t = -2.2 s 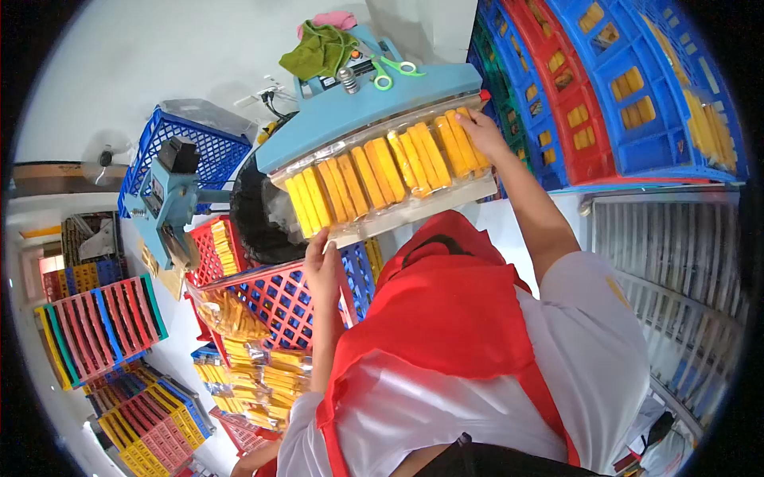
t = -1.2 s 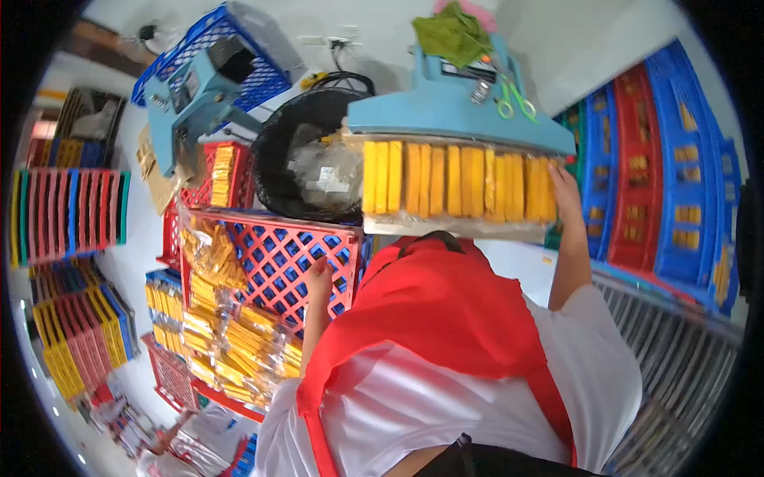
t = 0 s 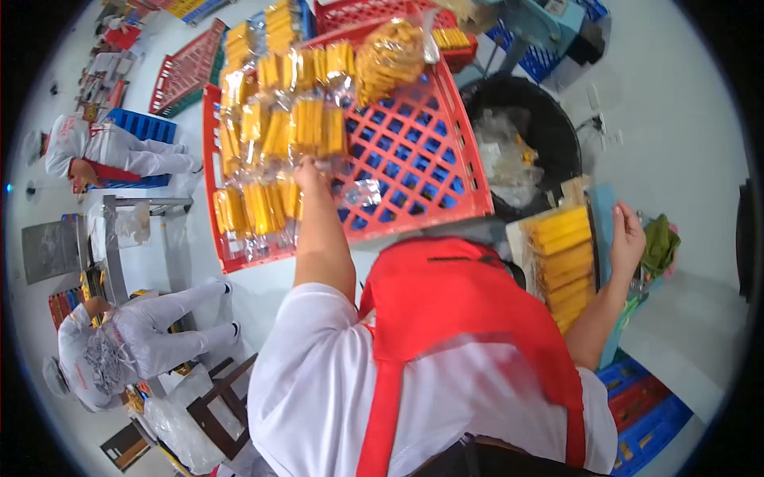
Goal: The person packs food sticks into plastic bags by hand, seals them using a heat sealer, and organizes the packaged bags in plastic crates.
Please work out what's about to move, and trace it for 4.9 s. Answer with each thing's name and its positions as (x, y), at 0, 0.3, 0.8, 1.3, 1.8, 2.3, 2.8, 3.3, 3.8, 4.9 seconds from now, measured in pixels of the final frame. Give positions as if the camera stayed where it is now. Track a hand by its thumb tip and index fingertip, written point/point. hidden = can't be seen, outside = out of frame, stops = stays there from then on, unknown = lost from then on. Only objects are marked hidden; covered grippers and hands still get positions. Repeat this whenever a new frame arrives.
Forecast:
clear bag of yellow food sticks: (307, 126) (313, 108) (420, 158) (391, 112) (456, 135) (452, 134) (427, 102) (453, 129) (467, 159) (389, 168)
left hand: (309, 154)/(310, 153) (298, 106)/(295, 104) (357, 80)/(358, 36) (409, 129)/(360, 76) (483, 208)/(378, 96) (482, 202)/(378, 95) (426, 116)/(392, 73) (455, 140)/(431, 98) (458, 134)/(490, 136) (341, 180)/(354, 183)
right hand: (622, 213)/(624, 207) (569, 152)/(568, 130) (491, 160)/(429, 149) (475, 165)/(457, 115) (513, 125)/(456, 107) (515, 138)/(469, 122) (488, 169)/(477, 123) (472, 112)/(463, 64) (457, 101)/(453, 118) (410, 156)/(414, 158)

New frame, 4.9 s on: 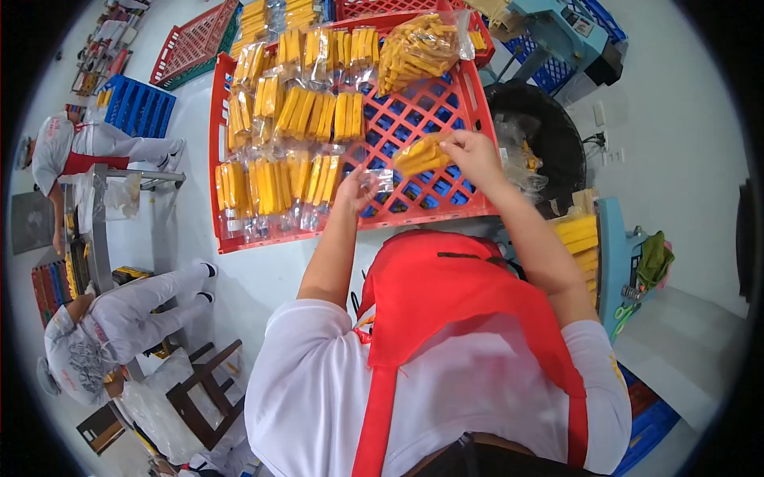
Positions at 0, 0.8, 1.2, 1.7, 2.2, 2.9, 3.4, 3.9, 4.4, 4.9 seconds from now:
clear bag of yellow food sticks: (423, 155) (449, 149) stops
clear bag of yellow food sticks: (349, 116) (388, 123) (446, 110) (529, 160) (500, 123) (506, 101) (507, 144) (495, 161) (469, 176) (446, 166)
left hand: (358, 164)/(369, 170) (367, 87)/(369, 89) (385, 29)/(389, 25) (534, 187)/(524, 95) (514, 180)/(502, 88) (521, 139)/(507, 80) (532, 177)/(495, 71) (485, 135)/(521, 151) (480, 154)/(523, 167) (387, 180)/(396, 179)
right hand: (445, 146)/(447, 149) (466, 140)/(460, 140) (513, 128)/(464, 120) (557, 116)/(513, 90) (556, 155)/(508, 130) (545, 167)/(541, 110) (515, 172)/(539, 110) (499, 113)/(485, 126) (554, 113)/(536, 111) (497, 134)/(489, 150)

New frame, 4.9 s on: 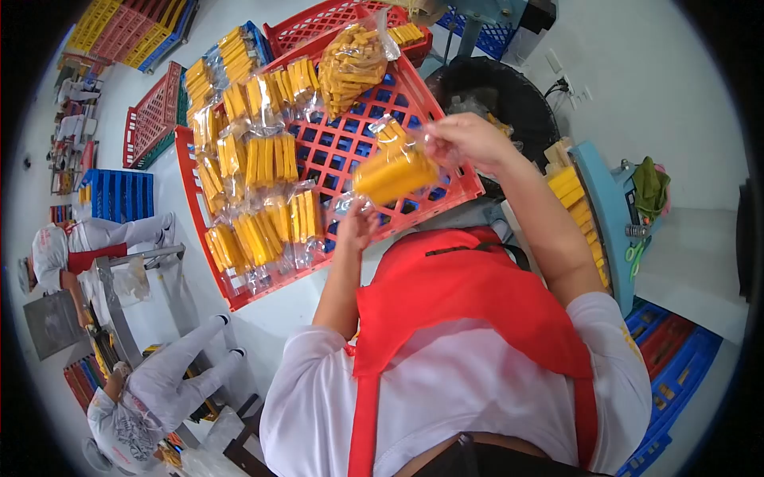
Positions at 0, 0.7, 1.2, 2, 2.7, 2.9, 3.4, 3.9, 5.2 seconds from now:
clear bag of yellow food sticks: (395, 174) (419, 133) stops
clear bag of yellow food sticks: (304, 216) (304, 215) (357, 201) (459, 89) (492, 49) (507, 34) (532, 36) (572, 88) (544, 148)
left hand: (358, 200)/(367, 196) (312, 258)/(302, 255) (299, 178)/(316, 171) (458, 129)/(365, 29) (419, 41)/(428, 19) (466, 37)/(454, 8) (504, 46)/(476, 9) (544, 120)/(502, 37) (522, 110)/(550, 123)
right hand: (431, 127)/(430, 145) (435, 160)/(439, 164) (432, 156)/(425, 151) (519, 116)/(464, 105) (516, 107)/(512, 69) (514, 105)/(525, 60) (565, 87)/(524, 59) (577, 108)/(559, 57) (522, 89)/(513, 106)

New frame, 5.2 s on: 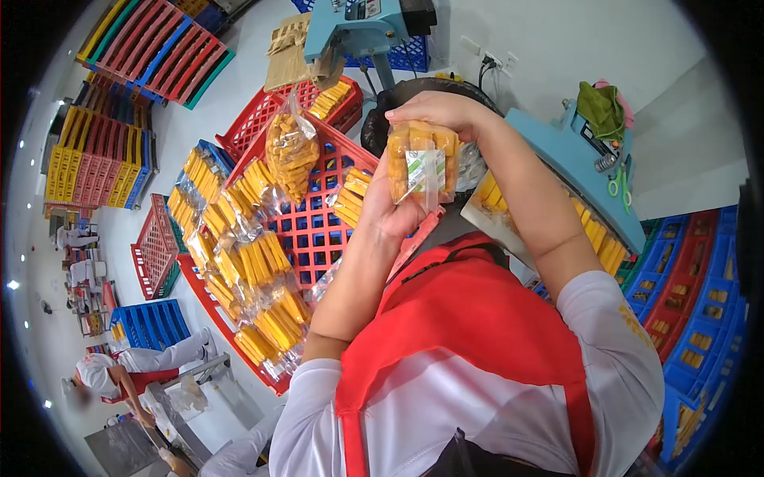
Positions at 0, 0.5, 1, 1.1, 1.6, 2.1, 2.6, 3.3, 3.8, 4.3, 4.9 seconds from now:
clear bag of yellow food sticks: (421, 162) (370, 191) (324, 238) (323, 235) (333, 208) (337, 222) stops
clear bag of yellow food sticks: (278, 328) (278, 328) (278, 328) (278, 328) (278, 328) (278, 328) (274, 326) (291, 215) (297, 142) (306, 151) (349, 183)
left hand: (392, 138)/(425, 132) (368, 182)/(408, 172) (318, 258)/(356, 237) (313, 255)/(347, 230) (343, 202)/(329, 202) (314, 261)/(315, 264) (287, 347)/(291, 347) (222, 251)/(213, 251) (306, 176)/(236, 131) (307, 167)/(275, 129) (375, 225)/(241, 165)
right hand: (388, 118)/(394, 135) (418, 132)/(410, 114) (388, 222)/(392, 227) (381, 222)/(385, 228) (396, 217)/(396, 216) (403, 224)/(401, 224) (392, 231)/(388, 233) (347, 187)/(319, 212) (396, 139)/(333, 144) (375, 161)/(364, 114) (388, 133)/(347, 154)

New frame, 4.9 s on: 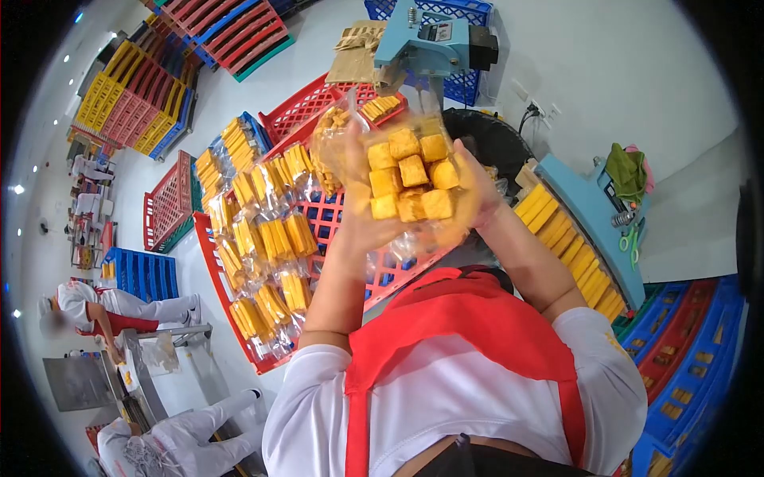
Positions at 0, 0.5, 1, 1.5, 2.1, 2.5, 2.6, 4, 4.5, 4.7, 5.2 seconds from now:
clear bag of yellow food sticks: (412, 174) (395, 160) (445, 181) (420, 185) (420, 191) (441, 192) (444, 193) (413, 229) (366, 195) (378, 181) (428, 219)
left hand: (435, 209)/(341, 122) (381, 171)/(378, 125) (407, 159)/(450, 157) (403, 168)/(433, 165) (390, 174)/(424, 166) (406, 172)/(442, 164) (408, 171)/(445, 165) (398, 230)/(432, 206) (332, 224)/(368, 201) (309, 225)/(327, 210) (303, 311)/(304, 315)
right hand: (454, 142)/(416, 150) (450, 193)/(430, 151) (432, 112)/(412, 129) (416, 135)/(408, 151) (410, 140)/(397, 158) (431, 140)/(408, 154) (433, 141)/(410, 153) (467, 153)/(462, 138) (433, 177)/(429, 186) (416, 189)/(410, 194) (437, 206)/(433, 216)

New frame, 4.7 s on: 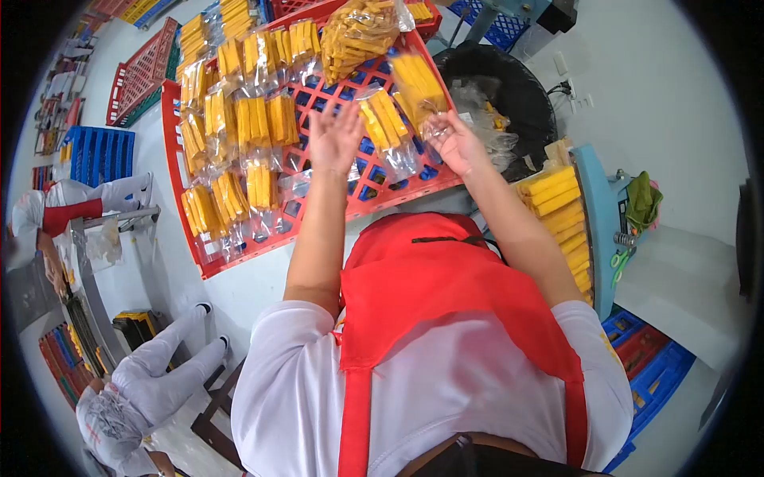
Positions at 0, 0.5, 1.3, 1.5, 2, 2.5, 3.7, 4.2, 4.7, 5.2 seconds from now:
clear bag of yellow food sticks: (419, 87) (535, 183) stops
clear bag of yellow food sticks: (261, 185) (258, 187) (436, 112) (465, 63) (522, 93) (552, 87) (485, 91) (475, 85) (483, 114) (501, 121)
left hand: (307, 112)/(333, 100) (265, 210)/(265, 215) (391, 23)/outside (475, 91)/outside (537, 86)/(503, 22) (536, 93)/(530, 44) (347, 68)/(407, 38) (365, 42)/(430, 52) (413, 65)/(437, 55) (464, 137)/(437, 51)
right hand: (452, 113)/(442, 115) (461, 139)/(452, 147) (490, 141)/(417, 109) (476, 120)/(468, 55) (534, 145)/(533, 96) (591, 128)/(573, 92) (583, 104)/(570, 120) (576, 156)/(575, 115) (529, 169)/(532, 119) (554, 160)/(550, 115)

